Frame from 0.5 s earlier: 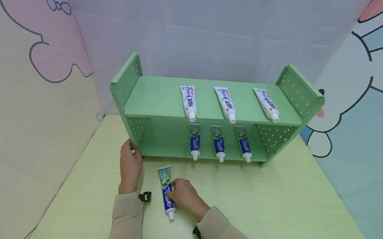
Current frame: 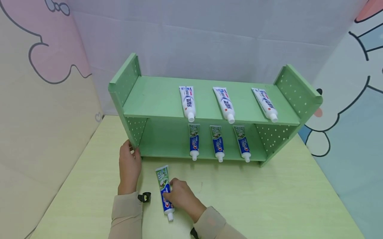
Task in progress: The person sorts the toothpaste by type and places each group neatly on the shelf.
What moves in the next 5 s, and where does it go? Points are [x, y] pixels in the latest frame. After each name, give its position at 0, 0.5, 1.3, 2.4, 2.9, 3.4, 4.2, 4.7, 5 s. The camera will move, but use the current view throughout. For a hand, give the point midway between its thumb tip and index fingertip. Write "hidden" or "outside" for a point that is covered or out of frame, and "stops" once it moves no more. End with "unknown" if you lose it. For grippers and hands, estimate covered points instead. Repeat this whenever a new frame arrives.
green and blue Crest toothpaste tube: [166, 193] [164, 193] [164, 192] [168, 192] [168, 191] [168, 186] [168, 169] [169, 162] [170, 160]
right hand: [165, 191] [164, 191] [164, 190] [167, 190] [167, 188] [167, 183] [168, 166] [169, 159] [170, 156]

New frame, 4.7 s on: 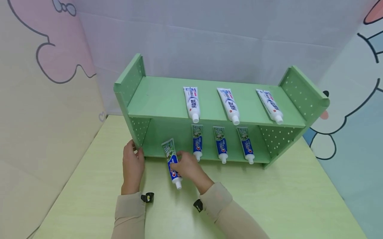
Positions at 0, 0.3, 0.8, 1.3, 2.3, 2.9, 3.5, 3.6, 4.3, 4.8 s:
green and blue Crest toothpaste tube: [172, 163] [173, 160] [171, 153] [170, 148] [169, 141] [170, 140] stops
right hand: [172, 160] [173, 157] [171, 150] [171, 144] [170, 138] [171, 137] [172, 136] [173, 137] [173, 136] [172, 143]

